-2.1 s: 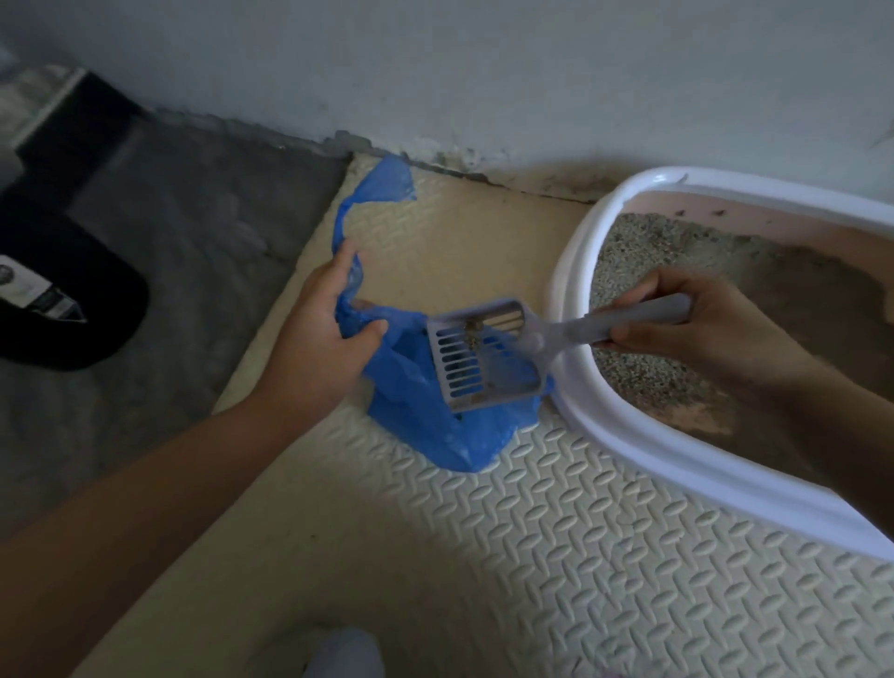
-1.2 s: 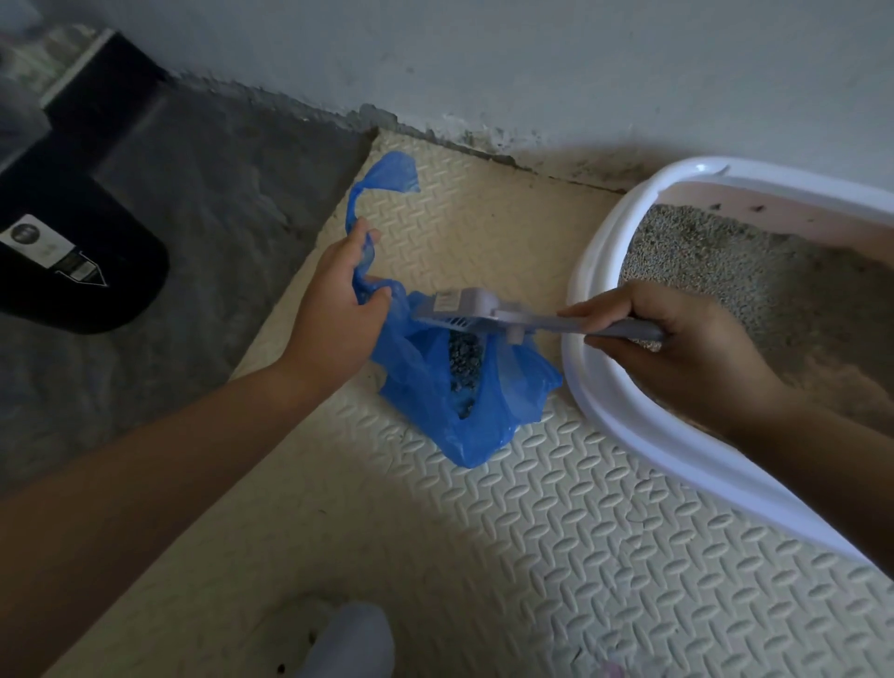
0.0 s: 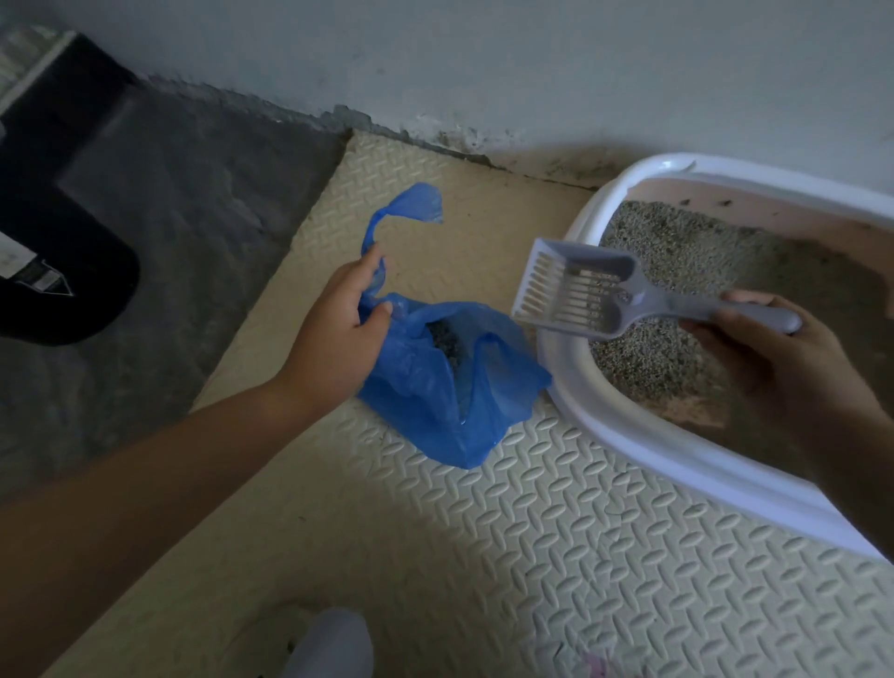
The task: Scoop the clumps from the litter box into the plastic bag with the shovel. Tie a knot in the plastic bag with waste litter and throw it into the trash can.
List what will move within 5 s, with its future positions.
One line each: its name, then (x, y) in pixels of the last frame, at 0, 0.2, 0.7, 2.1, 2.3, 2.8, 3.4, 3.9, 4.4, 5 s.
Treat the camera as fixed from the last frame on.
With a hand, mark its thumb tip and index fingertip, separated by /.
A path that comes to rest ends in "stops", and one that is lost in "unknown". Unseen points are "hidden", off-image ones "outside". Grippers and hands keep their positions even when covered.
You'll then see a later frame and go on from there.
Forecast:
gray slotted litter scoop: (636, 298) (699, 298) (694, 338) (634, 373) stops
blue plastic bag: (447, 377) (454, 378) (484, 379) (476, 376) (449, 372) (405, 360) (391, 280) (408, 247) (422, 247) (412, 247)
left hand: (384, 302)/(380, 243) (403, 309)/(403, 249) (487, 329)/(495, 268) (457, 312)/(458, 245) (404, 294)/(399, 220) (359, 265)/(332, 184) (277, 165)/(225, 55) (340, 136)/(342, 56) (474, 122)/(465, 141) (415, 91)/(443, 89)
right hand: (726, 310)/(737, 301) (785, 322)/(779, 311) (737, 384)/(750, 358) (570, 393)/(557, 358) (495, 342)/(498, 324) (474, 319)/(464, 316) (528, 107)/(494, 80) (503, 69)/(457, 27) (455, 76)/(416, 9) (453, 161)/(444, 151)

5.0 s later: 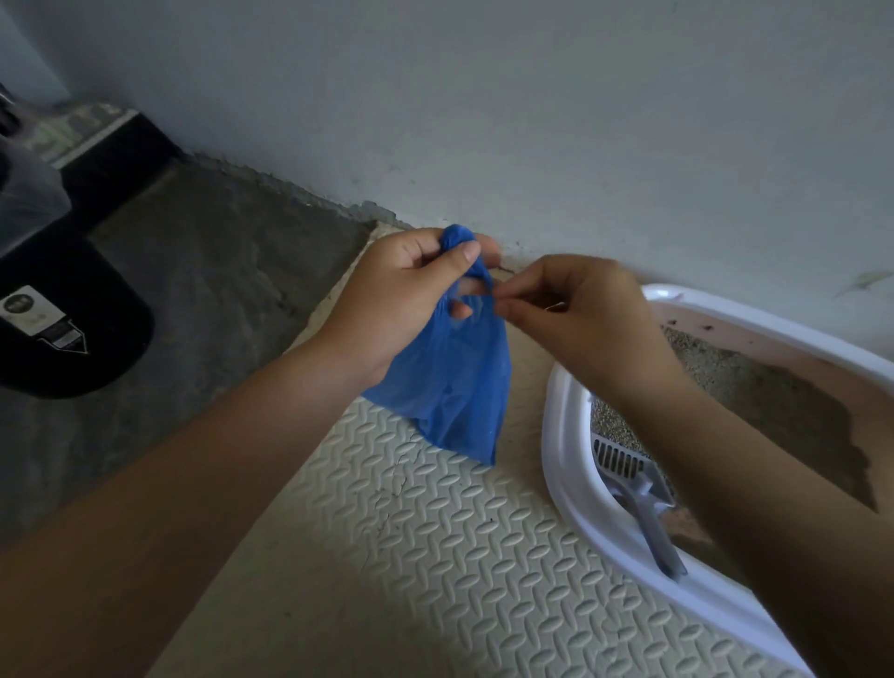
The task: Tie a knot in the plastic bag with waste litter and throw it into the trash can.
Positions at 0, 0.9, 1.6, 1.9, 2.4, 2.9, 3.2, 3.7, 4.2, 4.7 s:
left hand: (472, 247)/(495, 249) (454, 255)/(479, 262) (442, 259)/(470, 267) (430, 258)/(460, 263) (423, 265)/(452, 278) (391, 283)/(418, 298) (358, 302)/(380, 318) (400, 315)/(425, 315) (397, 338)/(402, 331) (367, 349)/(374, 346)
right hand: (496, 302)/(491, 296) (490, 278)/(471, 254) (491, 274)/(491, 272) (523, 260)/(514, 252) (560, 264)/(550, 259) (597, 274)/(584, 272) (616, 294)/(605, 295) (551, 282)/(544, 272) (608, 287)/(599, 292) (631, 304)/(619, 309)

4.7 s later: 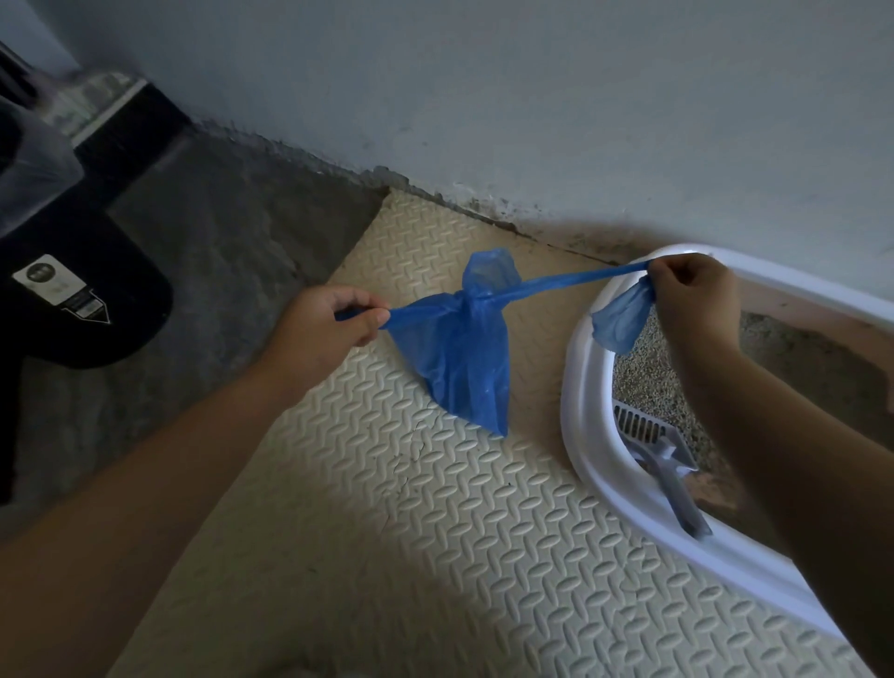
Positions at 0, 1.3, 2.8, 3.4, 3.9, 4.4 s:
blue plastic bag: (464, 350) (469, 363) outside outside outside outside
left hand: (383, 312)/(390, 308) (477, 306)/(480, 264) unknown
right hand: (658, 263)/(645, 269) (506, 313)/(514, 267) unknown

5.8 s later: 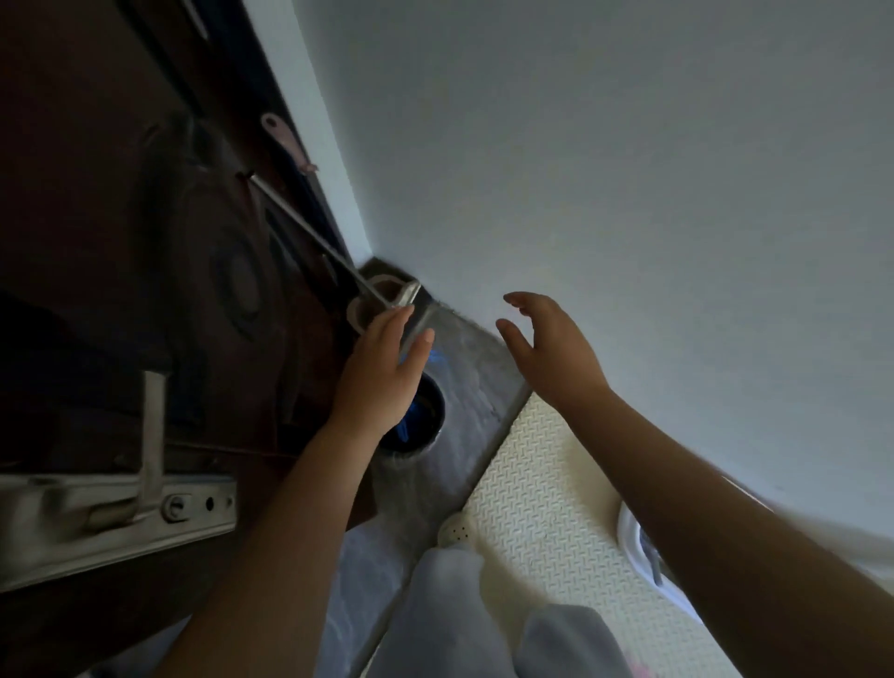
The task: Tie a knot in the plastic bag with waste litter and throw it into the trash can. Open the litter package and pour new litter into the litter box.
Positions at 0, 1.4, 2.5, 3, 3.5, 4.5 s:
left hand: (425, 328)/(411, 300) outside outside outside outside/(885, 619) (859, 661)/(852, 654)
right hand: (500, 322)/(506, 295) outside outside outside outside outside

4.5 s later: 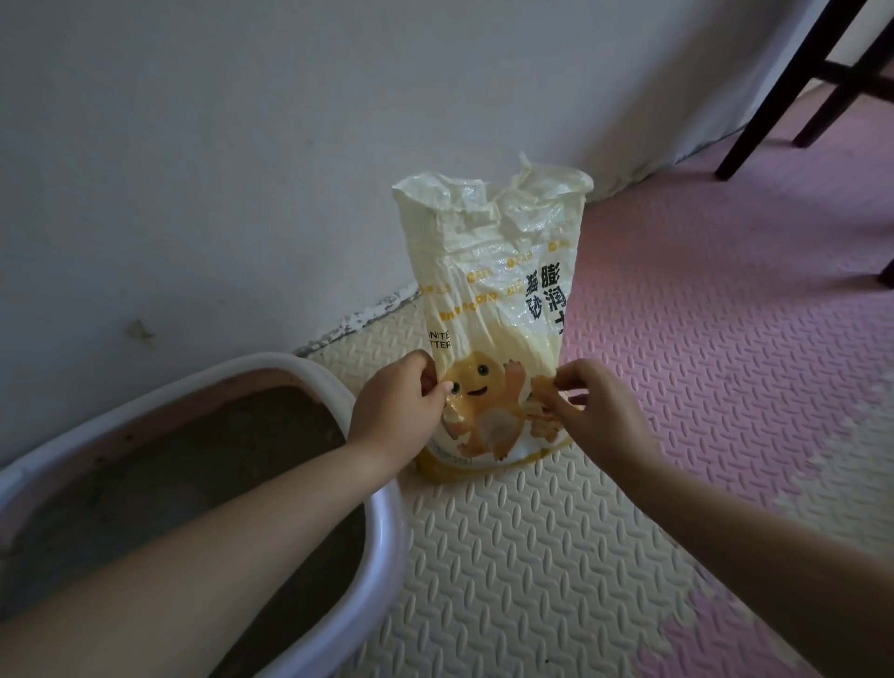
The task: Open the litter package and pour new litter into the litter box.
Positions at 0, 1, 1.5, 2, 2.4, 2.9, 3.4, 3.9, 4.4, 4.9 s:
white and yellow litter package: (493, 322) (515, 321) (492, 325) (451, 343) (456, 356) (456, 361) (449, 356) (438, 384) (410, 389) (408, 394)
left hand: (450, 377)/(440, 382) (571, 223)/(586, 165) (501, 230)/(542, 204) (466, 279)/(455, 252) (426, 299)/(416, 298) (445, 283)/(415, 293) (422, 302)/(424, 290) (486, 311)/(456, 282) (434, 328)/(410, 334) (438, 325)/(410, 330)
right hand: (540, 391)/(550, 382) (544, 378)/(548, 365) (531, 411)/(558, 344) (526, 448)/(547, 360) (541, 414)/(545, 368) (514, 381)/(513, 349) (534, 359)/(532, 374) (537, 349)/(536, 368) (511, 369)/(511, 364) (522, 358)/(526, 376)

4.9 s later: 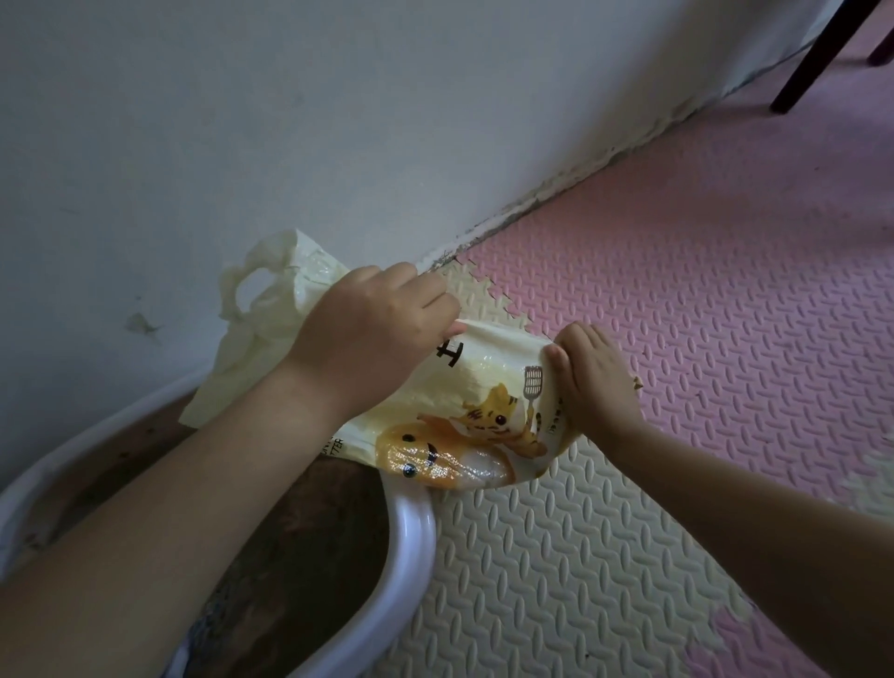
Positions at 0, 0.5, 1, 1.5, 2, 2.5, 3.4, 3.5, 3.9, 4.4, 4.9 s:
white and yellow litter package: (426, 386) (373, 398) (373, 401) (388, 425) (377, 421) (389, 441) (391, 444) (387, 442) (374, 445) (396, 449) (389, 445)
left hand: (456, 309)/(424, 316) (384, 307)/(357, 314) (358, 314)/(340, 324) (375, 340)/(352, 351) (349, 320)/(323, 331) (323, 350)/(312, 361) (317, 369)/(323, 388) (314, 366)/(320, 383) (286, 371)/(252, 410) (345, 398)/(303, 448) (313, 403)/(323, 431)
right hand: (554, 338)/(558, 357) (515, 352)/(543, 360) (495, 353)/(528, 359) (493, 383)/(527, 384) (490, 365)/(528, 376) (486, 359)/(541, 366) (442, 376)/(508, 371) (447, 373)/(505, 373) (435, 376)/(488, 377) (442, 381)/(490, 381) (399, 388)/(449, 379)

